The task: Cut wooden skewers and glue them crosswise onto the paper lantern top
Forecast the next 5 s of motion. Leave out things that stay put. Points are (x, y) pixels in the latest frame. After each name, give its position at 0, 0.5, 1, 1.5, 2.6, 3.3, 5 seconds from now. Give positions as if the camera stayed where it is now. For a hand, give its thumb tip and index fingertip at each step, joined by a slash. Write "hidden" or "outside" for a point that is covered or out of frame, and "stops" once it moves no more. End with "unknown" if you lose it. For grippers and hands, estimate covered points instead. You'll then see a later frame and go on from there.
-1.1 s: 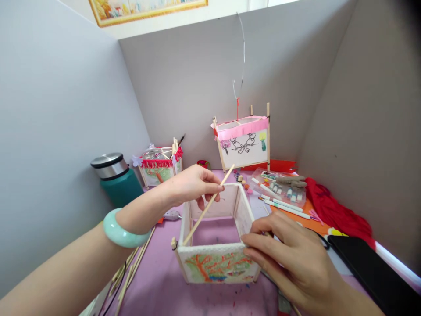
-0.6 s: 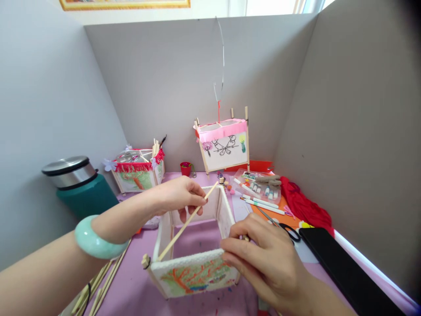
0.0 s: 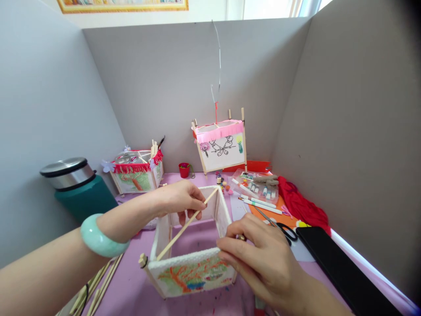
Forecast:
wooden skewer: (187, 224) (187, 224) (187, 224) (187, 225) (189, 200) hidden hidden
lavender hot glue gun: (149, 226) (149, 226) (149, 226) (149, 226) (149, 226) (149, 226) (232, 308)
left hand: (209, 209)/(210, 214) (208, 210)/(209, 214) (208, 209)/(208, 213) (209, 209)/(208, 214) (204, 185)/(205, 189) unknown
right hand: (227, 249)/(218, 249) (227, 251)/(218, 250) (227, 252)/(218, 250) (228, 185)/(222, 178) (231, 188)/(225, 184) outside unknown

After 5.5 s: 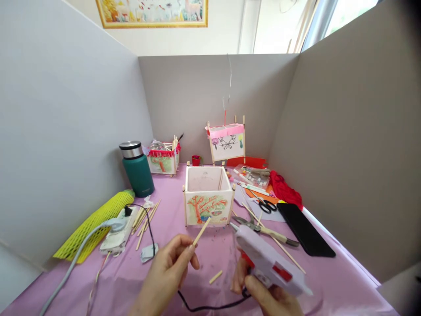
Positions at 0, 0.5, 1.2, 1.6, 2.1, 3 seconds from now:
lavender hot glue gun: (235, 231) (254, 254) (247, 253) stops

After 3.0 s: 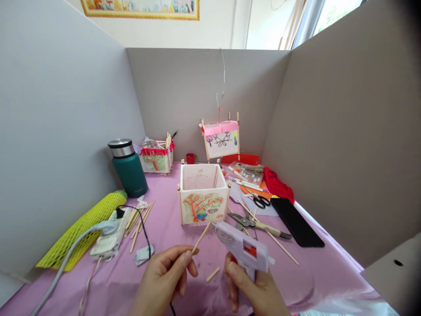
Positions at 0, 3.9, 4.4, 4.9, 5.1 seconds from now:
wooden skewer: (193, 250) (160, 215) stops
lavender hot glue gun: (243, 247) hidden hidden (230, 270) (231, 270)
left hand: (196, 249)/(199, 254) (154, 204)/(149, 208) stops

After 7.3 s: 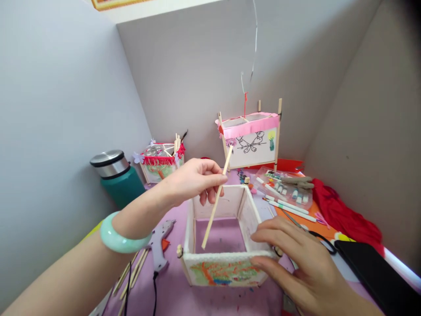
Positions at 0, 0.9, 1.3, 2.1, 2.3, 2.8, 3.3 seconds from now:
wooden skewer: (217, 197) (217, 206) (215, 209) (216, 221) stops
left hand: (233, 178)/(227, 183) (233, 189)/(227, 194) (232, 192)/(226, 196) (236, 205)/(227, 209) (238, 208)/(230, 210) (238, 210)/(229, 212) (241, 211)/(230, 212)
right hand: (258, 254)/(254, 243) (259, 255)/(258, 245) (256, 257)/(255, 246) (252, 178)/(246, 179) (250, 177)/(245, 183) stops

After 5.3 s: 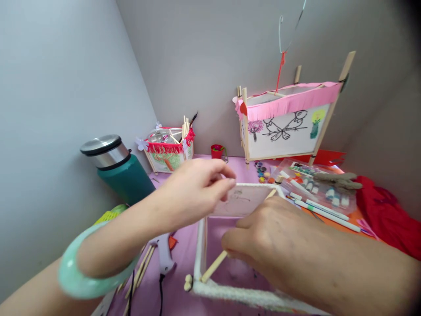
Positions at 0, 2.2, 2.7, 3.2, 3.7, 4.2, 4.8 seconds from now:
right hand: (258, 256)/(255, 266) (259, 232)/(235, 221) (306, 193)/(304, 213) (295, 196)/(285, 190) (282, 186)/(270, 173) (281, 186)/(270, 177) (281, 186)/(268, 178)

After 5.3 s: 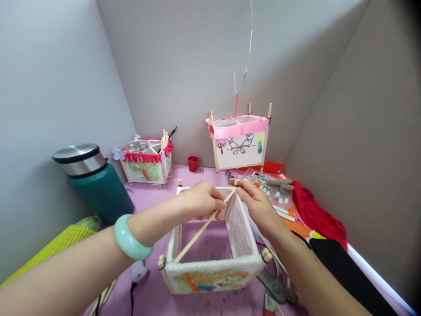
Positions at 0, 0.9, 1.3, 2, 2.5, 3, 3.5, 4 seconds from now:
left hand: (229, 207)/(230, 212) (228, 207)/(226, 213) (227, 208)/(228, 212) (234, 207)/(230, 212) (238, 207)/(233, 210) (235, 199)/(232, 209) (236, 199)/(231, 208) (229, 203)/(232, 209)
right hand: (236, 188)/(228, 182) (200, 261)/(192, 266) (200, 264)/(192, 265) (252, 187)/(243, 187) (238, 188)/(231, 184) (237, 188)/(231, 185) (240, 185)/(232, 184) (242, 183)/(234, 182)

